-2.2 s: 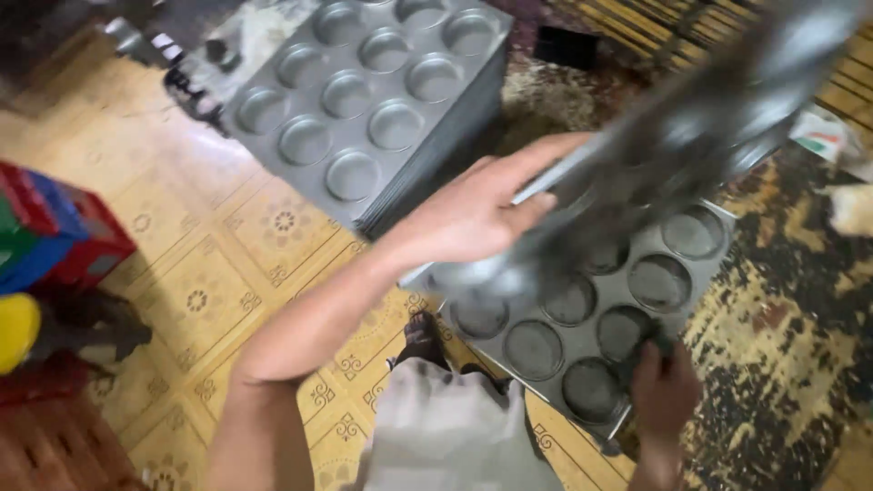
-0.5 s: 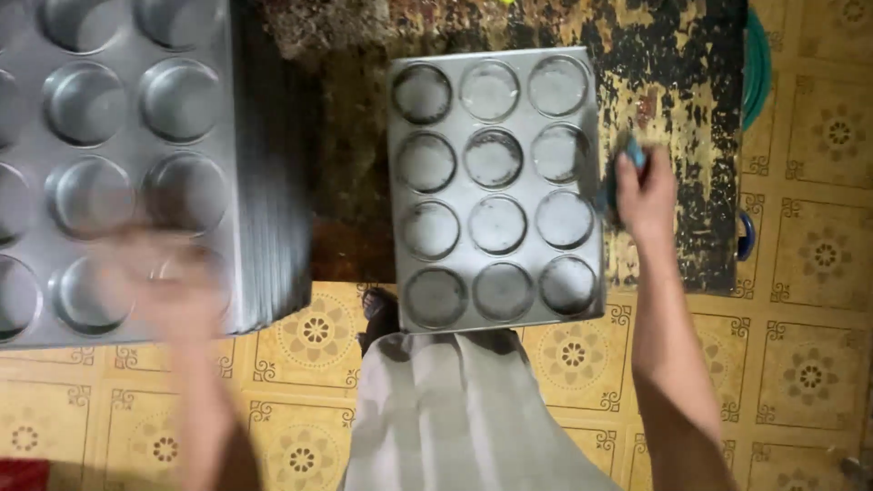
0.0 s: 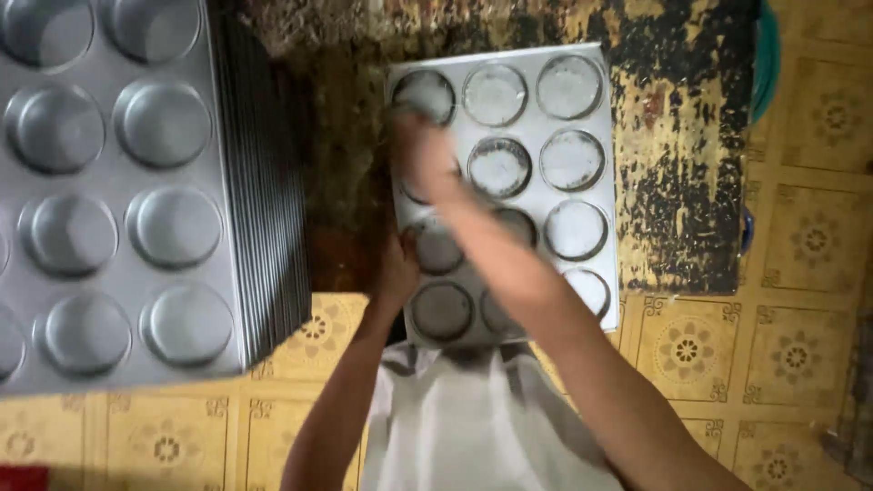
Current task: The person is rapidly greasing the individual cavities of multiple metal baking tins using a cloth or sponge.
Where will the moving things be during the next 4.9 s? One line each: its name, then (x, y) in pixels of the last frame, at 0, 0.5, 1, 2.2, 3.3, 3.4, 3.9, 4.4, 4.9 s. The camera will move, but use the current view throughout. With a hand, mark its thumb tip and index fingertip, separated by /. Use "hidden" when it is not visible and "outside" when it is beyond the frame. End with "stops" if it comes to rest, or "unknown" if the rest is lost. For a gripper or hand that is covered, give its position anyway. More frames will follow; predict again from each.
blue greasing cloth: (409, 112) (548, 27) (551, 169) (581, 252) (645, 226) (649, 228) (654, 222) (670, 193) (562, 55)
stained twelve-cup baking tin: (502, 199) (498, 203) (504, 197) (505, 190) (554, 188) (558, 179) (544, 145) (502, 201) (493, 194)
left hand: (410, 226)/(391, 200) (388, 221)/(367, 191) (416, 232)/(399, 204) (407, 229)/(388, 195) (496, 254)/(477, 204) (568, 270)/(548, 192) (538, 239)/(555, 197) (421, 248)/(405, 221) (396, 239)/(379, 208)
right hand: (419, 131)/(421, 125) (540, 37)/(550, 25) (541, 190)/(553, 193) (543, 253)/(550, 254) (646, 236)/(651, 239) (651, 238)/(647, 239) (651, 233)/(652, 233) (692, 173)/(691, 166) (557, 71)/(566, 72)

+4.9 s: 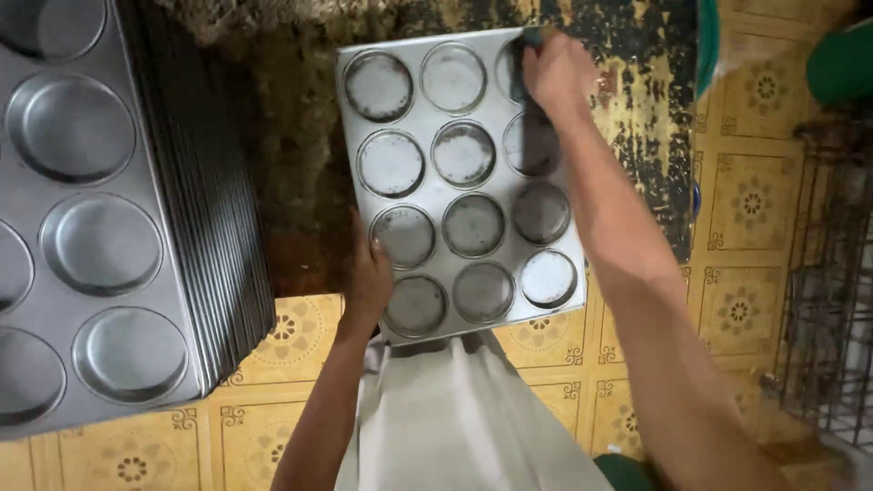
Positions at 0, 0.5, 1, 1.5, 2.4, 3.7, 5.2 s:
blue greasing cloth: (532, 44) (538, 89) (430, 92) (360, 87) (452, 161) (548, 164) (464, 245)
stained twelve-cup baking tin: (468, 187) (482, 197) (464, 197) (444, 203) (464, 204) (482, 196) (465, 201)
left hand: (375, 242)/(354, 211) (388, 245)/(367, 217) (370, 245)/(349, 213) (356, 247)/(337, 214) (371, 245)/(350, 215) (391, 246)/(370, 219) (368, 245)/(354, 223)
right hand: (528, 61)/(536, 61) (528, 87)/(522, 73) (435, 101)/(435, 87) (364, 95)/(375, 92) (446, 180)/(451, 170) (544, 194)/(551, 191) (463, 274)/(466, 262)

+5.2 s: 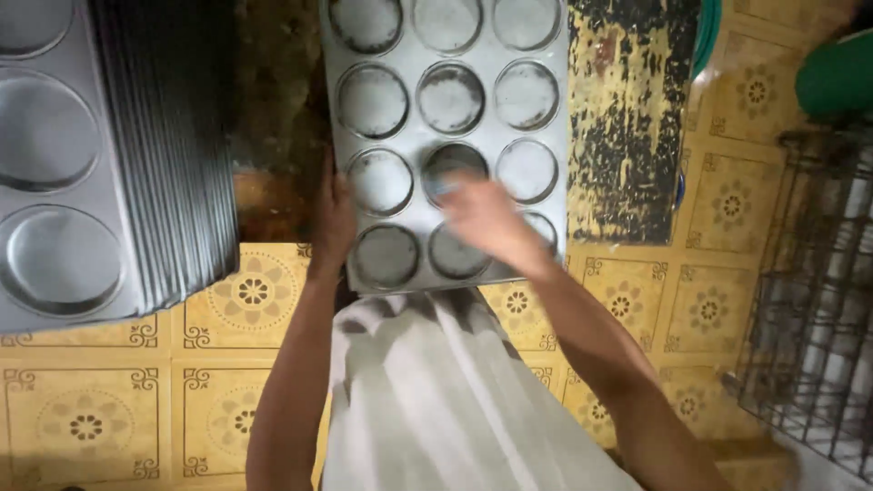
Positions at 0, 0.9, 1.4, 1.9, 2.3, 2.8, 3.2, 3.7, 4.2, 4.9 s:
blue greasing cloth: (447, 177) (396, 265) (412, 266) (426, 268) (441, 269) (514, 233) (498, 230) (557, 212) (517, 181) (482, 183)
stained twelve-cup baking tin: (453, 135) (477, 125) (432, 104) (462, 126) (464, 132) (445, 116) (440, 129) (455, 125) (442, 126) outside
left hand: (345, 170)/(332, 148) (367, 171)/(356, 147) (348, 178)/(334, 142) (353, 174)/(359, 174) (355, 191)/(353, 180) (333, 160)/(317, 130) (321, 156)/(303, 125) (368, 182)/(329, 152) (485, 275)/(507, 211) outside
right hand: (444, 207)/(448, 197) (404, 271)/(413, 254) unknown

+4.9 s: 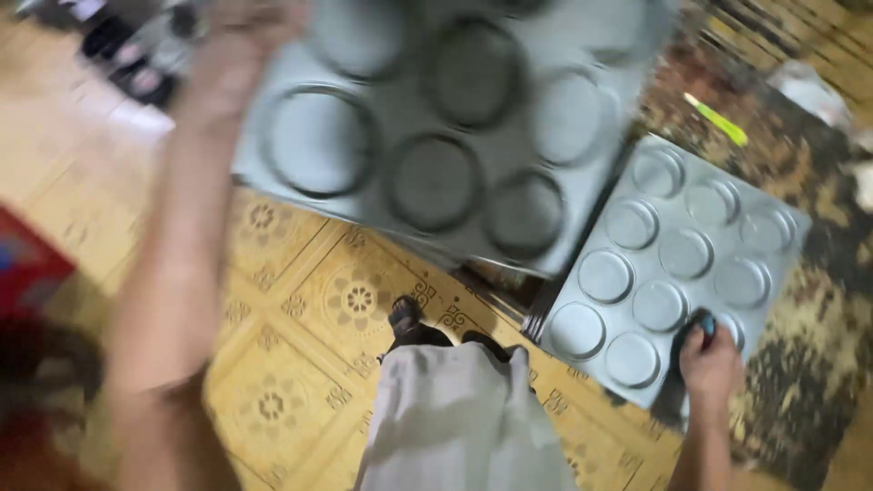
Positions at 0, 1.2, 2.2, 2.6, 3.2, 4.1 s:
blue greasing cloth: (698, 329) (741, 324) (652, 160) (745, 162) (797, 260) (674, 313)
stained twelve-cup baking tin: (471, 61) (439, 66) stops
light grey twelve-cup baking tin: (672, 278) (672, 278) (667, 266) (675, 271) (677, 276) (658, 248)
left hand: (314, 22)/outside (517, 182)/(534, 167) (600, 239)/(596, 212) (611, 241)/(606, 213) (629, 262)/(626, 234) (585, 268)/(585, 240)
right hand: (700, 333)/(712, 331) (742, 331)/(745, 331) (650, 192)/(643, 189) (725, 182)/(725, 182) (785, 263)/(794, 272) (632, 276)/(644, 281)

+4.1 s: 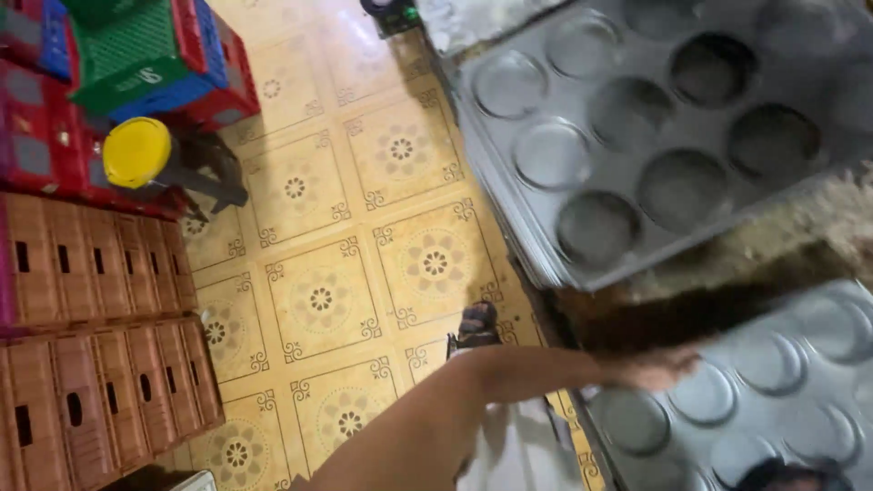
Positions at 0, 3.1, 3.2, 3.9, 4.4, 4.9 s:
blue greasing cloth: (777, 476) outside outside (676, 468) outside outside
light grey twelve-cup baking tin: (791, 402) (797, 461) (820, 421) (800, 429) (837, 451) outside
left hand: (692, 367)/(711, 341) (711, 366)/(725, 340) (672, 341)/(683, 326) (734, 347)/(745, 314) (745, 380)/(738, 345) outside
right hand: (751, 407)/(759, 422) outside outside (652, 479)/(652, 476) outside outside

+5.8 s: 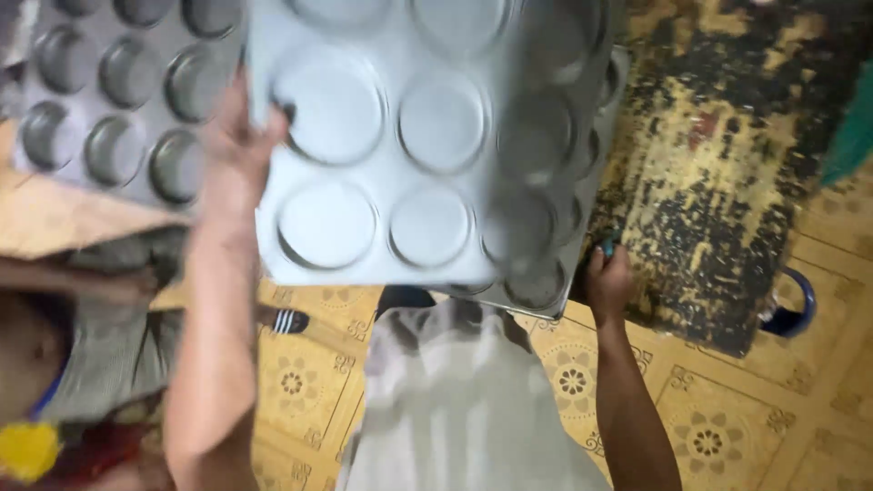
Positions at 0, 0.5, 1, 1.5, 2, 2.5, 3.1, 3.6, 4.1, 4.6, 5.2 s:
blue greasing cloth: (604, 251) (600, 191) (421, 37) (433, 34) (477, 46) (502, 49) (492, 81) (552, 51) (532, 109) (551, 126) (456, 121)
light grey twelve-cup baking tin: (447, 68) (469, 156) (447, 135) (476, 151) (444, 137) (460, 142) (479, 158) (465, 142) (471, 149) (476, 152) (456, 150)
left hand: (298, 118)/(271, 71) (380, 173)/(373, 147) (378, 129)/(366, 98) (403, 136)/(384, 102) (385, 130)/(364, 98) (395, 134)/(375, 106) (409, 137)/(387, 113) (397, 135)/(376, 107) (400, 145)/(379, 113) (405, 142)/(382, 112) (392, 146)/(372, 112)
right hand: (598, 251)/(604, 259) (612, 175)/(622, 165) (419, 54)/(426, 34) (438, 48)/(438, 57) (475, 54)/(480, 45) (492, 59)/(498, 49) (503, 77)/(509, 85) (553, 57)/(555, 70) (519, 133)/(526, 132) (540, 155)/(548, 161) (452, 133)/(460, 129)

